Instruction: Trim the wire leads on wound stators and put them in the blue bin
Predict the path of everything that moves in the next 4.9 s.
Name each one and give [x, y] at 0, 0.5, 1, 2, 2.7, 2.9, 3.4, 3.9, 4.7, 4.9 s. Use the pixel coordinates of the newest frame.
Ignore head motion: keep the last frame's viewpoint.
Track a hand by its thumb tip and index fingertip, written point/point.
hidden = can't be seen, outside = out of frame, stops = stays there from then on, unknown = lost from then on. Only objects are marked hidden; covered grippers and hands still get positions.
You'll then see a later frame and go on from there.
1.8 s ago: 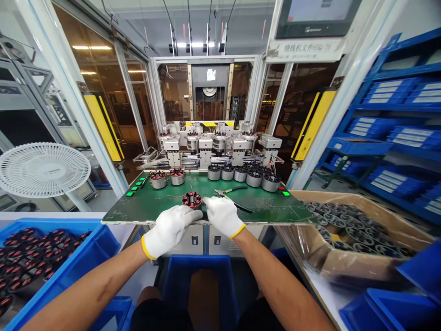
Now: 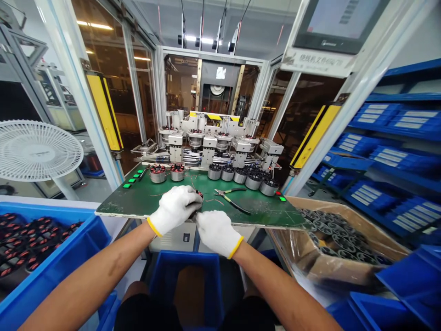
left hand: [200, 204]/[200, 203] [198, 208]/[198, 202] [198, 210]/[198, 200] [198, 208]/[198, 189] [199, 211]/[199, 190] [198, 211]/[198, 190] [197, 211]/[199, 191] [191, 212]/[200, 193] [201, 210]/[197, 188] [198, 210]/[197, 189]
right hand: [201, 223]/[202, 223] [214, 209]/[210, 209] [211, 198]/[210, 194] [199, 208]/[198, 194] [208, 200]/[205, 208] [202, 209]/[207, 207] [207, 208]/[205, 202] [196, 210]/[191, 219] [209, 197]/[204, 192] [209, 197]/[207, 197]

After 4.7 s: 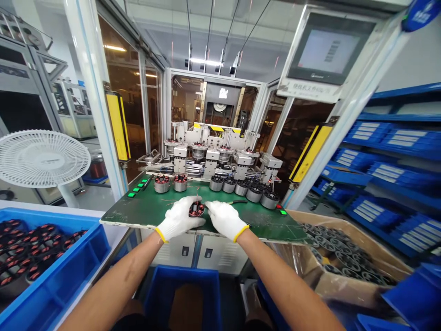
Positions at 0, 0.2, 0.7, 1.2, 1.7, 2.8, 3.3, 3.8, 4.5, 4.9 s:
copper-wound stator: [197, 211] [195, 211] [196, 210] [192, 215] [196, 210] [195, 224] [199, 221] [196, 212] [199, 215] [199, 210]
left hand: [204, 220]/[200, 199] [201, 220]/[200, 199] [201, 221]/[200, 197] [198, 220]/[202, 204] [200, 220]/[203, 202] [195, 217]/[204, 213] [199, 217]/[206, 215] [193, 232]/[201, 230] [212, 204]/[215, 204] [196, 223]/[205, 216]
right hand: [212, 208]/[207, 203] [213, 208]/[210, 208] [208, 203]/[206, 200] [193, 214]/[183, 215] [207, 198]/[202, 198] [201, 222]/[203, 226] [214, 222]/[210, 218] [211, 215]/[207, 210] [204, 235]/[202, 230] [203, 225]/[203, 222]

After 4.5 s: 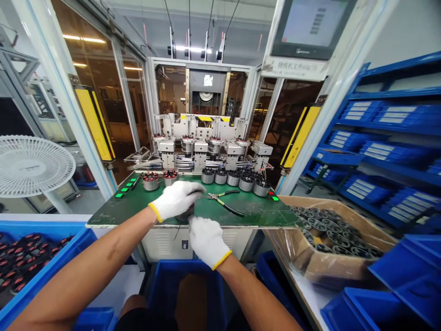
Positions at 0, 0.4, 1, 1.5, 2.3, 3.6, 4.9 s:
left hand: [198, 197]/[202, 197] [185, 218]/[194, 210] [190, 210]/[194, 206] [191, 210]/[190, 206] [188, 219]/[190, 188] [187, 217]/[192, 196] [184, 216]/[178, 190]
right hand: [195, 229]/[193, 225] [190, 219]/[191, 217] [193, 216]/[195, 214] [196, 224]/[198, 228] [202, 230]/[196, 214] [190, 213]/[196, 211] [210, 206]/[206, 198]

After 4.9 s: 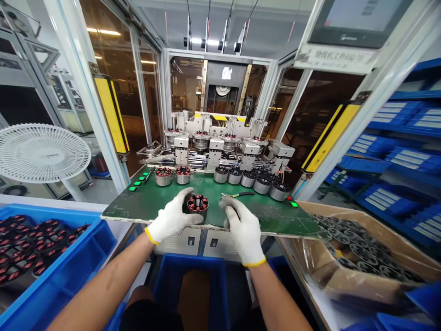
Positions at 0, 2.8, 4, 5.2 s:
copper-wound stator: [197, 207] [156, 294] [168, 318] outside
green-handled wire cutters: [238, 197] [238, 197] [211, 300] [216, 309]
left hand: [199, 216]/[192, 189] [159, 309]/[162, 279] outside/[175, 303] outside/[161, 315]
right hand: [227, 208]/[222, 200] [224, 198]/[232, 183] [225, 304]/[198, 276] [237, 316]/[203, 282]

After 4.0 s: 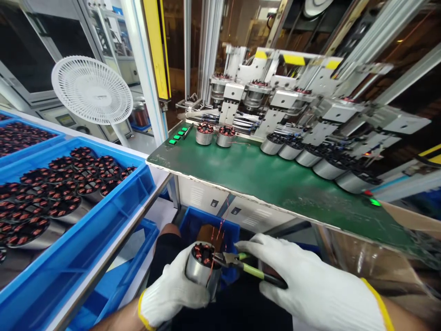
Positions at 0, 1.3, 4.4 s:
copper-wound stator: [205, 266] [195, 281] hidden
left hand: [208, 297]/[210, 255] [194, 302]/[198, 261] [152, 130]/[154, 101]
right hand: [271, 282]/[240, 245] [284, 298]/[243, 251] unknown

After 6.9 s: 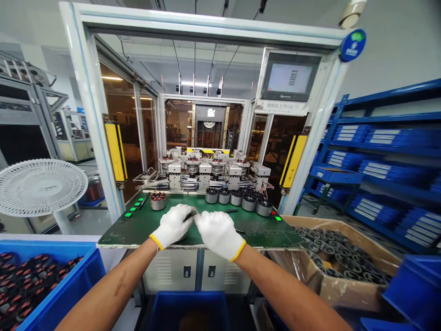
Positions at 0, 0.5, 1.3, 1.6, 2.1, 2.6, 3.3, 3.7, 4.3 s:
copper-wound stator: [189, 219] [190, 226] [183, 226] [180, 227] [181, 228] [174, 226] [175, 226] stops
left hand: [192, 218]/[196, 217] [193, 218]/[195, 218] [192, 223]/[192, 215] [182, 232]/[183, 223] [181, 219]/[190, 217] [172, 217]/[169, 216] [154, 230]/[156, 229] [125, 212]/[130, 208] [181, 233]/[186, 217]
right hand: [203, 222]/[203, 222] [196, 225]/[199, 231] [212, 201]/[210, 206] [218, 197]/[208, 205] [189, 224]/[189, 220] [223, 203]/[224, 199] [192, 221]/[188, 217] [184, 227]/[182, 218] [196, 221]/[191, 223]

